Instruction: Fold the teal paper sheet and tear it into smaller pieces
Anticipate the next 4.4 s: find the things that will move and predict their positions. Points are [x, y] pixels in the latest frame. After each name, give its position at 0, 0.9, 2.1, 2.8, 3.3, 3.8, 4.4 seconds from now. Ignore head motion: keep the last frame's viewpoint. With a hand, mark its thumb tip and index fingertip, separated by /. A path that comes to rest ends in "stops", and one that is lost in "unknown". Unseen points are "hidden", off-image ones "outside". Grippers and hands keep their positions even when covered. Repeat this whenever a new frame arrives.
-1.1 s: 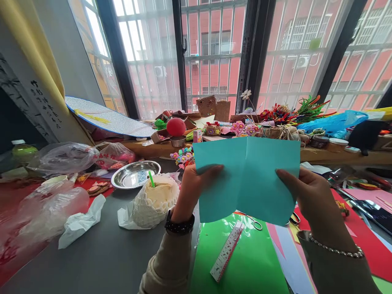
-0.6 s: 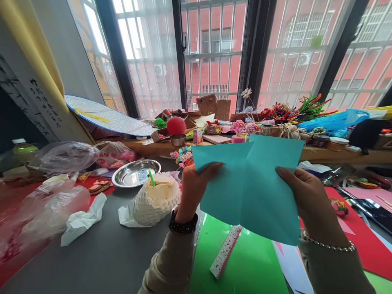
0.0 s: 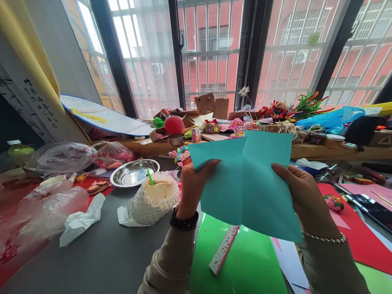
teal paper sheet: [243, 181] [240, 168] [242, 180] [244, 178] [244, 176] [242, 176] [243, 170]
right hand: [272, 166]/[271, 166] [270, 168]/[270, 167] [271, 173]/[267, 173] [269, 168]/[268, 169] [271, 169]/[271, 169] [267, 170]/[267, 169] [294, 171]/[254, 161]

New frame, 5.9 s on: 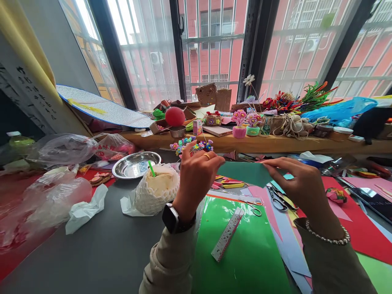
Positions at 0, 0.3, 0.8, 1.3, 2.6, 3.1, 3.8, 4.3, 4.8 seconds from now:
teal paper sheet: [239, 173] [237, 170] [225, 173] [240, 178] [236, 178] [234, 169] [240, 164] [241, 167] [240, 168]
left hand: [222, 161]/[226, 163] [218, 162]/[219, 162] [226, 164]/[228, 166] [235, 173]/[234, 173] [219, 166]/[219, 167] [213, 162]/[215, 162] [257, 184]/[254, 148] [260, 185]/[256, 148] [265, 187]/[251, 145]
right hand: [268, 168]/[261, 166] [273, 165]/[267, 163] [279, 163]/[272, 161] [258, 171]/[254, 171] [272, 168]/[269, 168] [265, 163]/[264, 156] [264, 165]/[263, 168] [263, 169]/[262, 172] [265, 171]/[266, 176]

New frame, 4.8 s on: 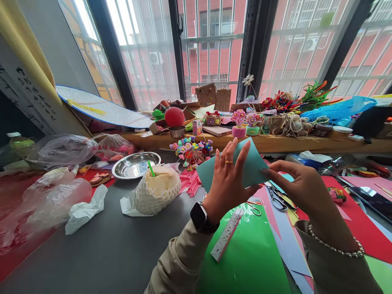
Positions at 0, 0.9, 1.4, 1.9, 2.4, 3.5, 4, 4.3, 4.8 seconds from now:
teal paper sheet: [239, 167] [255, 180] [261, 188] [254, 191] [260, 189] [260, 199] [263, 202] [264, 200] [278, 252]
left hand: [264, 186]/[250, 145] [269, 187]/[250, 142] [280, 202]/[250, 141] [240, 162]/[239, 152] [256, 175]/[257, 162] [248, 178]/[253, 177] [252, 180]/[257, 178] [249, 178]/[256, 176] [256, 216]/[263, 219]
right hand: [264, 170]/[265, 175] [265, 179]/[281, 186] [270, 170]/[277, 181] [280, 162]/[284, 168] [263, 169]/[260, 166] [261, 180]/[255, 176] [265, 180]/[258, 177] [267, 181]/[261, 175] [286, 227]/[282, 227]

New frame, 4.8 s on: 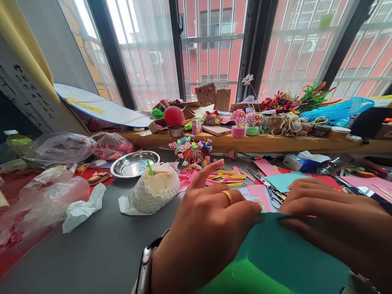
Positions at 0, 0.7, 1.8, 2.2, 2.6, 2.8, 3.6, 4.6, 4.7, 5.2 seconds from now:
teal paper sheet: [276, 249] [268, 251] [250, 220] [250, 222] [248, 225] [245, 221] [245, 195] [249, 187] [249, 186] [252, 190]
left hand: [255, 213]/[261, 216] [255, 208]/[254, 210] [231, 186]/[229, 181] [228, 190]/[226, 190] [225, 192]/[224, 193] [221, 189]/[223, 188] [211, 168]/[208, 155] [224, 156]/[222, 157] stops
right hand: [284, 224]/[280, 225] [269, 204]/[271, 214] [279, 184]/[271, 182] [280, 180]/[274, 182] [274, 179]/[271, 182] [271, 184]/[265, 180] [279, 169]/[276, 165] [285, 159]/[285, 160] [285, 158]/[286, 161] [283, 157]/[281, 157]

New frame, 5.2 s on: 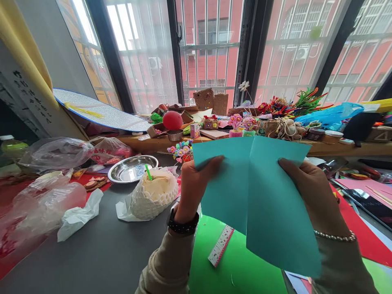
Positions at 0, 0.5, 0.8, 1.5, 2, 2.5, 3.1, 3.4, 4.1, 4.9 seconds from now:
teal paper sheet: [249, 194] [246, 189] [247, 189] [245, 180] [242, 177] [248, 177] [246, 173] stops

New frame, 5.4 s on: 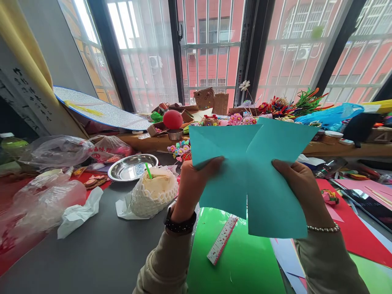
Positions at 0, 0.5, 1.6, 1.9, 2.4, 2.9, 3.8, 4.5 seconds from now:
teal paper sheet: [247, 174] [245, 172] [248, 167] [249, 167] [250, 169] [252, 170] [252, 166] [246, 164]
left hand: [223, 160]/[221, 159] [222, 161]/[220, 162] [224, 168]/[223, 163] [224, 167]/[221, 165] [226, 166]/[222, 167] [228, 165]/[223, 167] [228, 163]/[224, 163] [222, 162]/[218, 164]

